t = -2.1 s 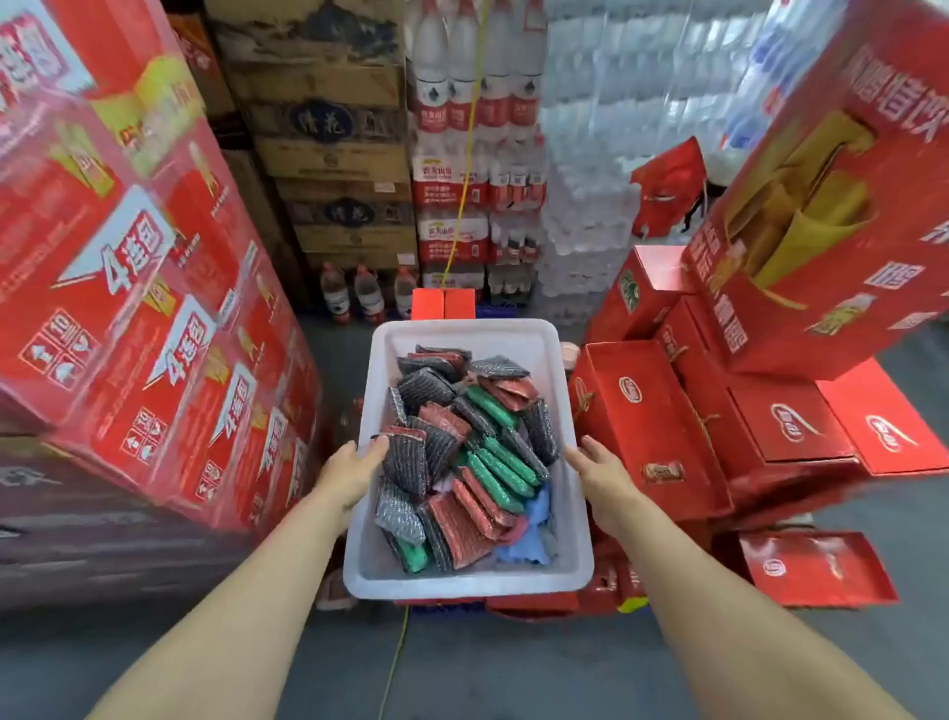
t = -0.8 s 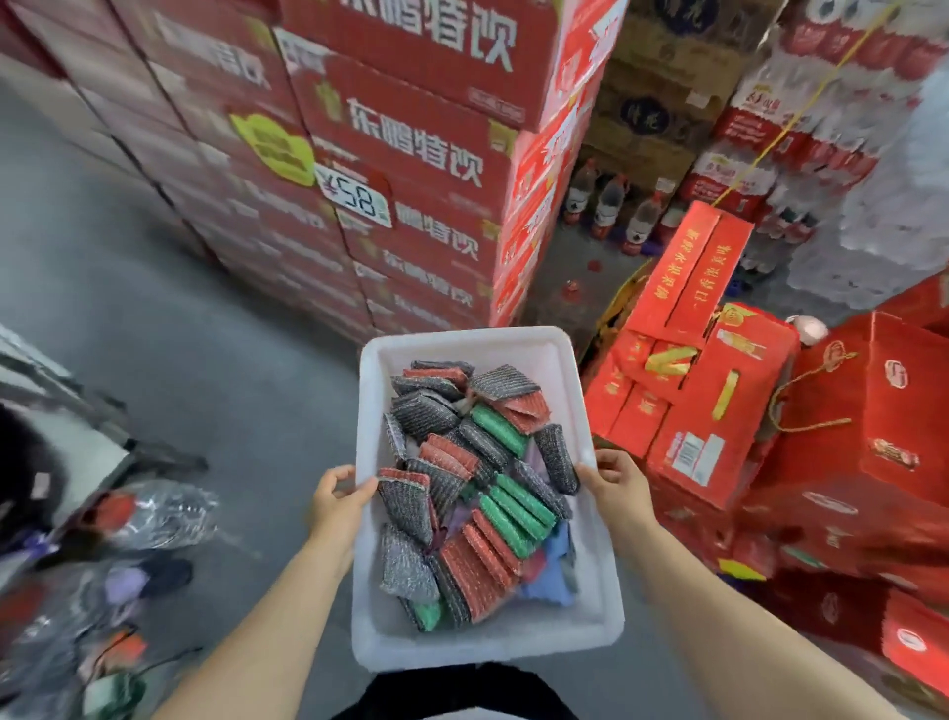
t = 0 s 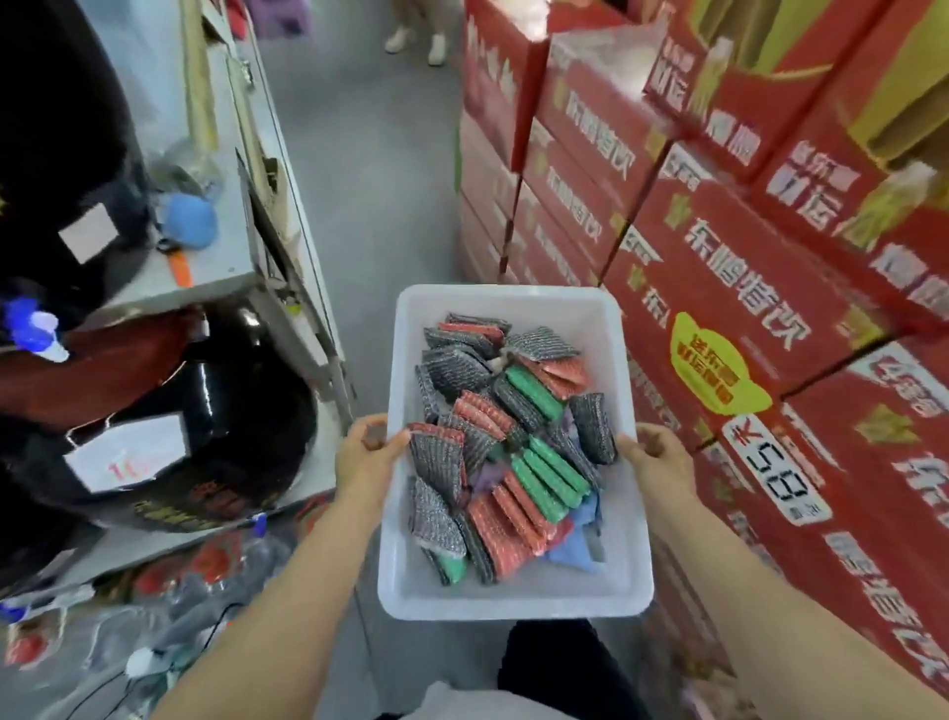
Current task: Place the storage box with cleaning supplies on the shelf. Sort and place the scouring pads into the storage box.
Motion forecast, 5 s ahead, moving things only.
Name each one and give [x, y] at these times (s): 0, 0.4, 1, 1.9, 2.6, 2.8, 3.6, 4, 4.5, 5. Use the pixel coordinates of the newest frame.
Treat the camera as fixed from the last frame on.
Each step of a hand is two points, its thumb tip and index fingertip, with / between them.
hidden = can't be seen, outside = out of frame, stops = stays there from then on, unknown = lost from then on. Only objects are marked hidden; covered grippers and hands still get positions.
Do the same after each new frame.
white plastic storage bin: [513, 453] [463, 270] [373, 102] outside outside stops
left hand: [409, 439]/[395, 425] [382, 261]/[365, 260] [303, 90]/[289, 90] outside outside outside outside outside outside outside
right hand: [621, 436]/[631, 430] [538, 227]/[544, 223] [421, 59]/[425, 56] outside outside outside outside outside outside outside

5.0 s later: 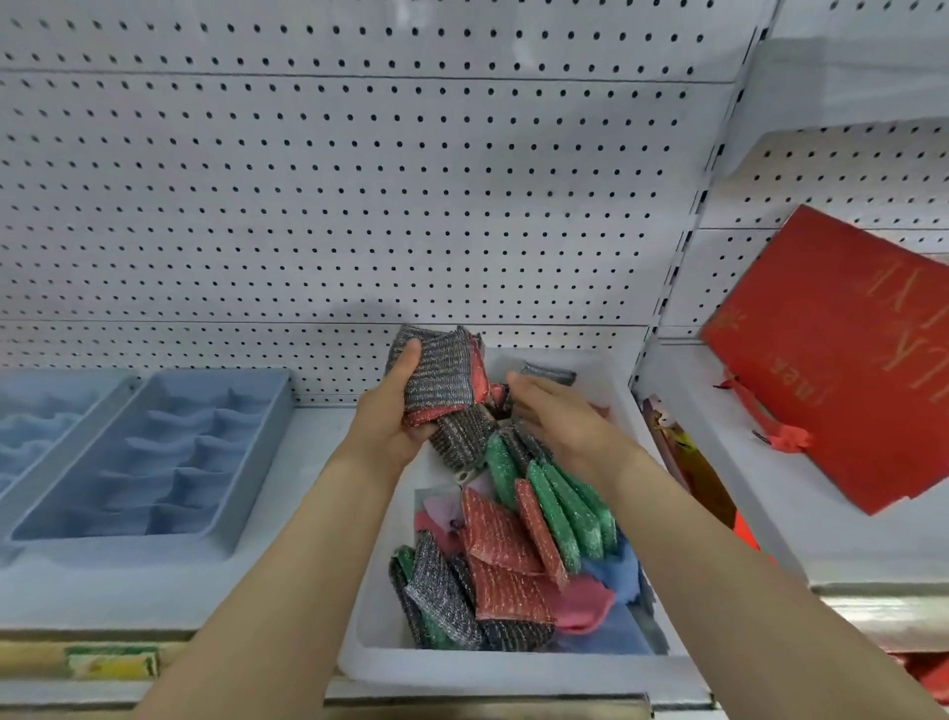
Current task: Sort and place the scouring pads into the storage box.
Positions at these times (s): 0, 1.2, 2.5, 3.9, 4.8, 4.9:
gray scouring pad: hidden [125, 306] [19, 370] outside stops
gray scouring pad: [439, 374] [265, 331] [82, 391] [209, 378] [171, 373] [171, 373]
red scouring pad: hidden hidden hidden [90, 377] [187, 352] [189, 372]
left hand: [426, 345]/[436, 358] [270, 349]/[272, 326] [51, 368]/[75, 382] [75, 379]/[89, 385] [84, 369]/[101, 373] [81, 368]/[95, 371]
right hand: [507, 377]/[505, 380] [319, 335]/[319, 335] [229, 401]/[236, 391] [215, 374]/[226, 366] [197, 360]/[204, 357] [206, 378]/[209, 373]

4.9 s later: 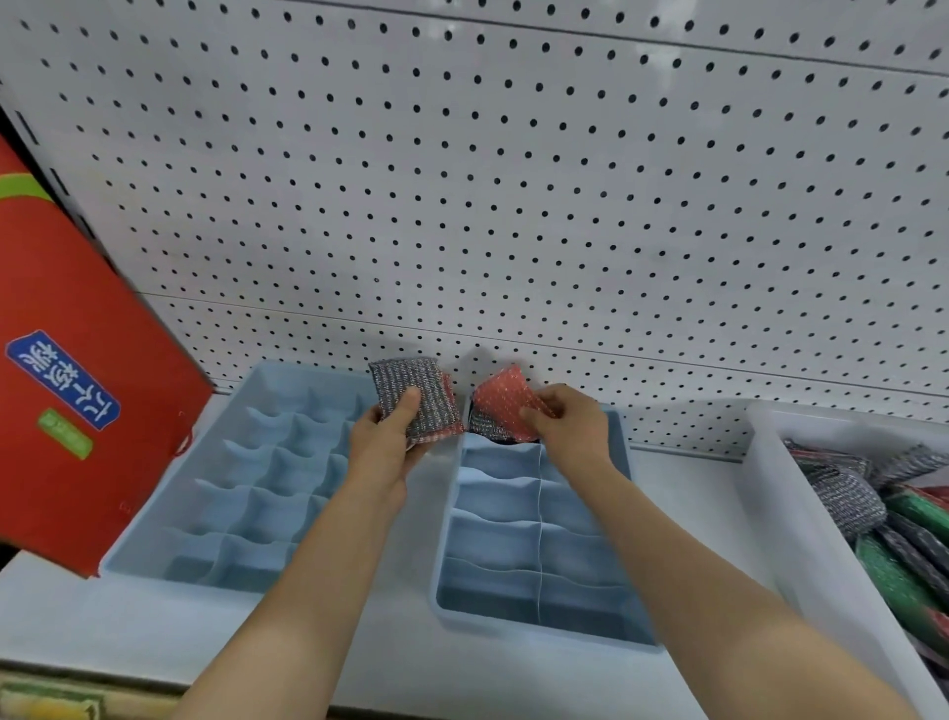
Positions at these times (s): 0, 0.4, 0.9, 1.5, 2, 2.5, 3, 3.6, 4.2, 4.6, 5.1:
red scouring pad: [506, 401] [495, 419] [483, 422] [485, 418] stops
gray scouring pad: [411, 395] [411, 398] [415, 406] [461, 409] [484, 440] [482, 433] stops
red scouring pad: hidden hidden hidden hidden [411, 408] [447, 416] [490, 430] [479, 452] [481, 447] [483, 444] [485, 439]
red scouring pad: hidden hidden hidden hidden hidden hidden [412, 408] [422, 427] [491, 439] [486, 442] [476, 452]
left hand: [416, 391]/[414, 391] [415, 394]/[411, 395] [418, 401]/[411, 402] [443, 393]/[451, 394] [403, 408]/[403, 403] [442, 412]/[445, 404] [398, 415]/[399, 408] [408, 431]/[411, 426] [452, 465]/[443, 447] [449, 465]/[449, 447] [452, 465]/[451, 446]
right hand: [523, 410]/[528, 404] [518, 419]/[517, 410] [492, 405]/[483, 401] [472, 411]/[475, 419] [503, 442]/[504, 428] [459, 406]/[471, 420] [506, 441]/[513, 427] [488, 447]/[483, 435] [507, 433]/[509, 414] [503, 424]/[492, 417] [486, 449]/[483, 437]

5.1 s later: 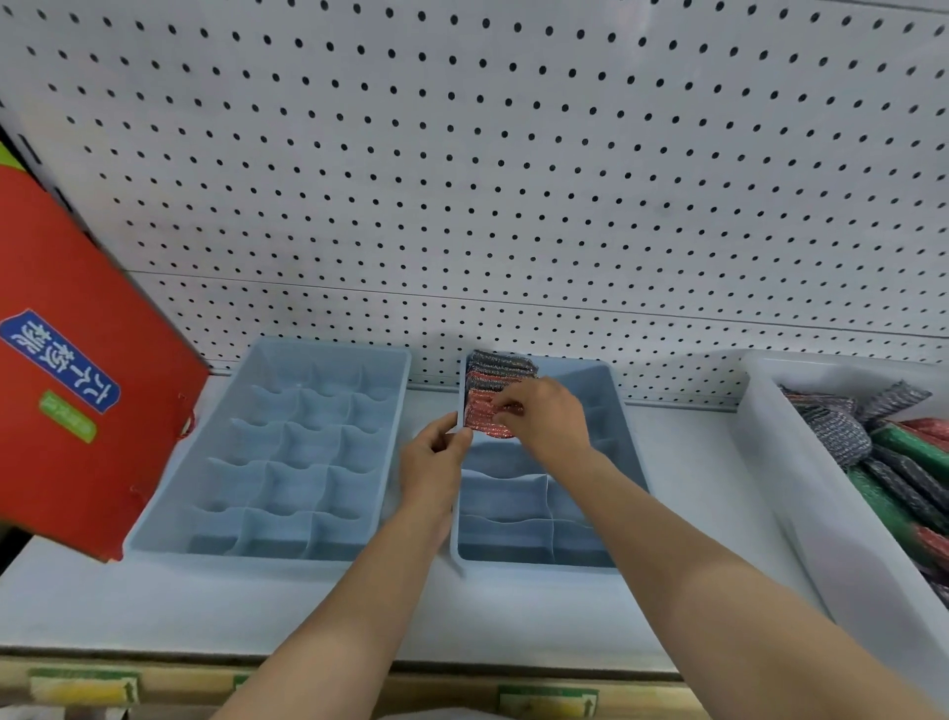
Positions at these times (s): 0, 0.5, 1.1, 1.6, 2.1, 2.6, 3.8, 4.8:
gray scouring pad: hidden hidden hidden hidden hidden outside [677, 369] [509, 468]
gray scouring pad: hidden hidden hidden hidden outside [879, 427] [533, 353] [483, 407]
green scouring pad: hidden hidden hidden hidden [890, 408] [825, 415] [481, 374] [423, 408]
left hand: [467, 427]/[463, 410] [472, 432]/[471, 414] [852, 407]/[804, 379] [906, 424]/[848, 431] outside/[926, 431] [906, 433]/[863, 435] [548, 351]/[512, 360] [481, 402]/[459, 391]
right hand: [498, 411]/[494, 400] [499, 413]/[496, 402] [895, 426]/[902, 400] [925, 459]/[933, 441] outside/[940, 424] outside [661, 379]/[664, 372] [511, 381]/[516, 398]

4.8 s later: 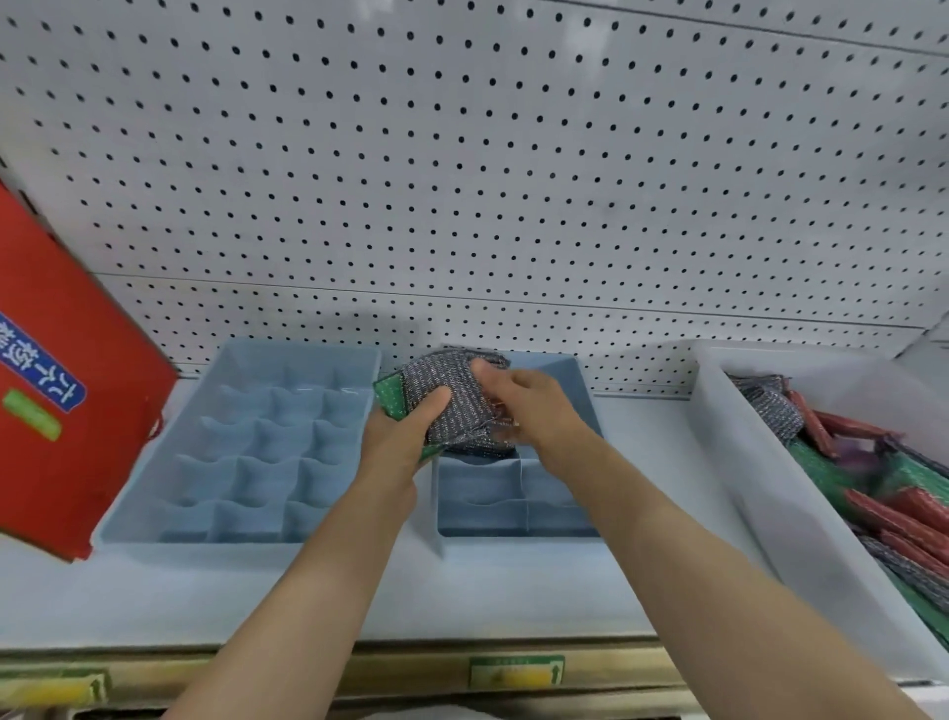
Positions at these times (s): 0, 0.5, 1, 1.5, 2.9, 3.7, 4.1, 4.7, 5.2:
gray scouring pad: [449, 393] [461, 390] [494, 383] [504, 389] [475, 421] [465, 423] stops
gray scouring pad: hidden [414, 410] [396, 400] [406, 403] [414, 408] [476, 423] [460, 441] stops
green scouring pad: [391, 396] [387, 405] [347, 399] [357, 401] [366, 403] [387, 406] [396, 414] [488, 409] [465, 469]
left hand: [447, 388]/[427, 381] [429, 389]/[428, 391] [386, 391]/[384, 390] [395, 394]/[394, 391] [404, 398]/[404, 399] [371, 404]/[377, 399] [377, 411]/[381, 402] [448, 434]/[429, 412] [452, 452]/[439, 428]
right hand: [475, 367]/[481, 385] [467, 393]/[467, 394] [505, 380]/[519, 369] [511, 388]/[524, 384] [466, 422]/[468, 398] [494, 424]/[500, 401] [475, 442]/[471, 422] [500, 402]/[511, 394] [480, 461]/[478, 448]

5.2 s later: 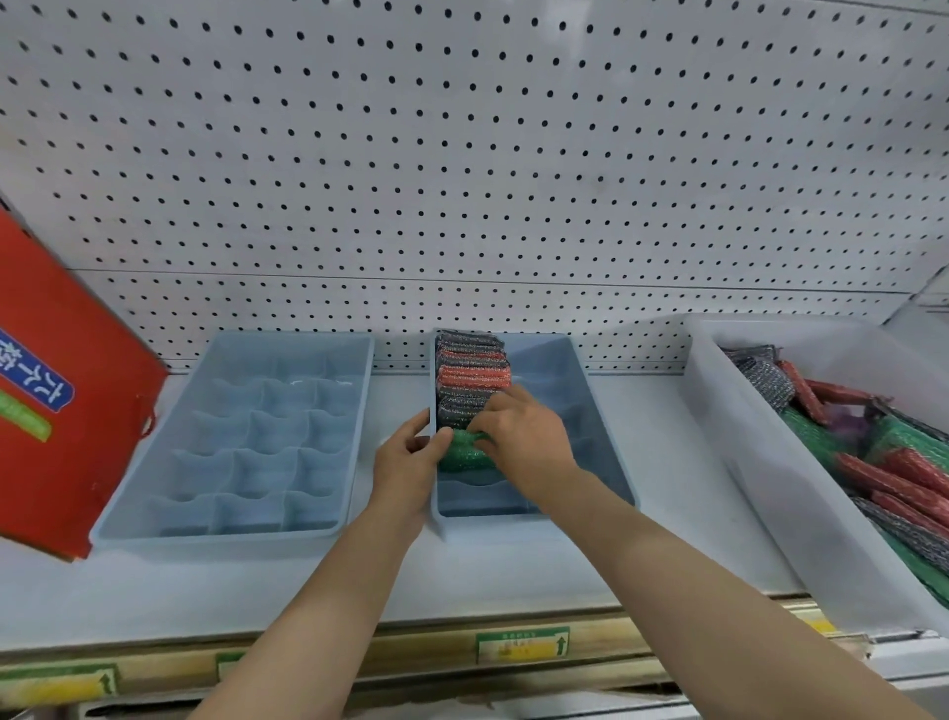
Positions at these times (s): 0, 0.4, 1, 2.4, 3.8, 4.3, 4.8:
green scouring pad: [464, 451] [464, 452] [487, 438] stops
red scouring pad: hidden hidden outside outside [483, 462] stops
red scouring pad: hidden hidden hidden [851, 358] [480, 378] [476, 452] [481, 465]
bunch of green scouring pads: hidden hidden hidden [797, 365] [428, 412] [397, 402] [416, 403]
left hand: [451, 435]/[436, 412] [445, 435]/[432, 410] [853, 365]/[796, 339] [889, 347]/[825, 335] [454, 379]/[448, 364] [403, 396]/[383, 367] [422, 397]/[395, 369]
right hand: [478, 443]/[476, 430] [472, 439]/[470, 417] [887, 457]/[883, 390] [882, 339]/[865, 351] [483, 374]/[478, 383] [488, 453]/[486, 429] [475, 387]/[480, 387]

